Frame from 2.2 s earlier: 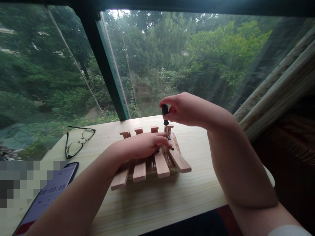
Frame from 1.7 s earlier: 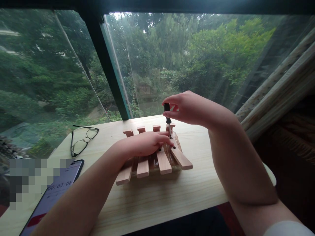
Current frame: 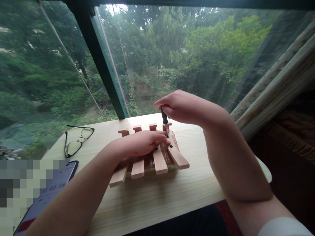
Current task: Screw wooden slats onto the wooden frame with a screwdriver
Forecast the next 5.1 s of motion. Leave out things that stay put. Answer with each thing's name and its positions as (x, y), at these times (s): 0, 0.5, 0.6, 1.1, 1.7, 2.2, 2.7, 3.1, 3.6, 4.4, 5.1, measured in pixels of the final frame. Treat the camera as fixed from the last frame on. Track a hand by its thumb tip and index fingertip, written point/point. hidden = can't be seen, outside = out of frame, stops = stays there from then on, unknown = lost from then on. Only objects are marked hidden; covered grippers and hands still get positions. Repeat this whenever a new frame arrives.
black-handled screwdriver: (165, 120) (167, 120) (169, 120) (169, 120) (169, 120) (171, 119) (173, 121) (168, 120) (170, 120) stops
right hand: (159, 107)/(158, 113) (160, 109)/(162, 112) (166, 109)/(163, 110) (167, 108)/(165, 110) (169, 110)/(170, 113) (170, 108)/(174, 113) (170, 109)/(179, 114) (165, 108)/(167, 112) (172, 109)/(171, 114) (166, 110)/(173, 113) (164, 114)/(175, 116)

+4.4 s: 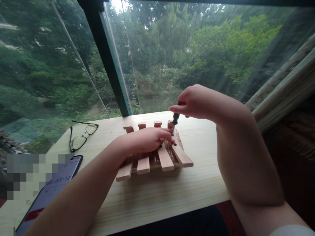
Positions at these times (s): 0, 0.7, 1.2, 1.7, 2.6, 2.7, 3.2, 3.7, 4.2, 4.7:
black-handled screwdriver: (176, 119) (176, 119) (183, 119) hidden hidden hidden (212, 104) (195, 117) (197, 116) (194, 118)
left hand: (160, 141)/(174, 143) (160, 140)/(174, 144) (156, 142)/(173, 142) (132, 140)/(157, 131) (64, 199)/(74, 196) (76, 185)/(84, 182) (178, 138)/(178, 139) (174, 141)/(177, 147) (171, 143)/(173, 146) (175, 143)/(175, 144)

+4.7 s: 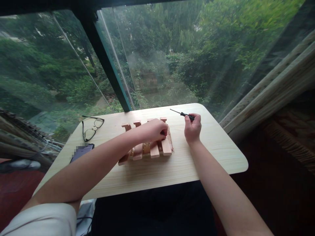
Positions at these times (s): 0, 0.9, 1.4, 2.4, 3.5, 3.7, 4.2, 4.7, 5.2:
black-handled screwdriver: (184, 115) (186, 113) (184, 117) (172, 125) (168, 118) (164, 118) (174, 121) (174, 121) (178, 126)
right hand: (187, 116)/(189, 115) (189, 115)/(192, 114) (188, 114)/(190, 114) (173, 119)/(175, 122) (172, 107)/(165, 99) (166, 110)/(164, 103) (168, 111)/(173, 112) (171, 112)/(172, 106) (179, 119)/(183, 118)

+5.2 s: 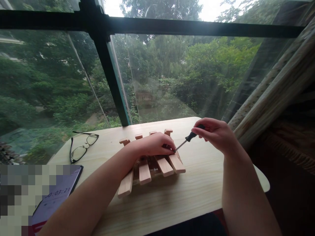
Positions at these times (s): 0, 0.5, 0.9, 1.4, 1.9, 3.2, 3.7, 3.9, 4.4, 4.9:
black-handled screwdriver: (190, 137) (192, 142) (190, 140) (191, 138) (190, 139) (185, 139) (187, 135) (188, 135) (191, 140) (173, 132)
left hand: (174, 152)/(175, 154) (174, 152)/(175, 154) (176, 153)/(175, 156) (176, 154)/(175, 155) (176, 153)/(175, 157) (175, 151)/(175, 156) (176, 152)/(173, 155) (176, 152)/(175, 155) (175, 152)/(176, 155) (173, 152)/(168, 152)
right hand: (191, 130)/(194, 129) (196, 137)/(198, 134) (204, 132)/(195, 118) (206, 127)/(195, 120) (202, 131)/(197, 120) (189, 140)/(188, 122) (191, 130)/(192, 116) (194, 128)/(194, 121) (202, 132)/(197, 121) (173, 124)/(169, 118)

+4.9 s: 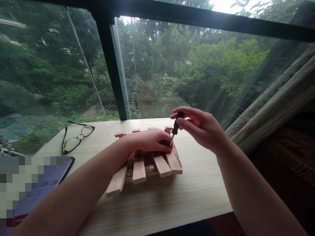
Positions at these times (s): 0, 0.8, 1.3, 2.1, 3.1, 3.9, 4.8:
black-handled screwdriver: (176, 129) (174, 133) (182, 130) (183, 130) (187, 134) (194, 144) (200, 135)
left hand: (172, 151)/(167, 151) (172, 153)/(167, 152) (165, 152)/(171, 153) (174, 150)/(172, 153) (174, 151)/(171, 151) (172, 150)/(173, 150) (168, 154)/(175, 151)
right hand: (177, 121)/(173, 114) (175, 128)/(169, 120) (186, 123)/(184, 114) (187, 122)/(186, 112) (191, 129)/(184, 115) (199, 141)/(207, 144) (209, 126)/(207, 128)

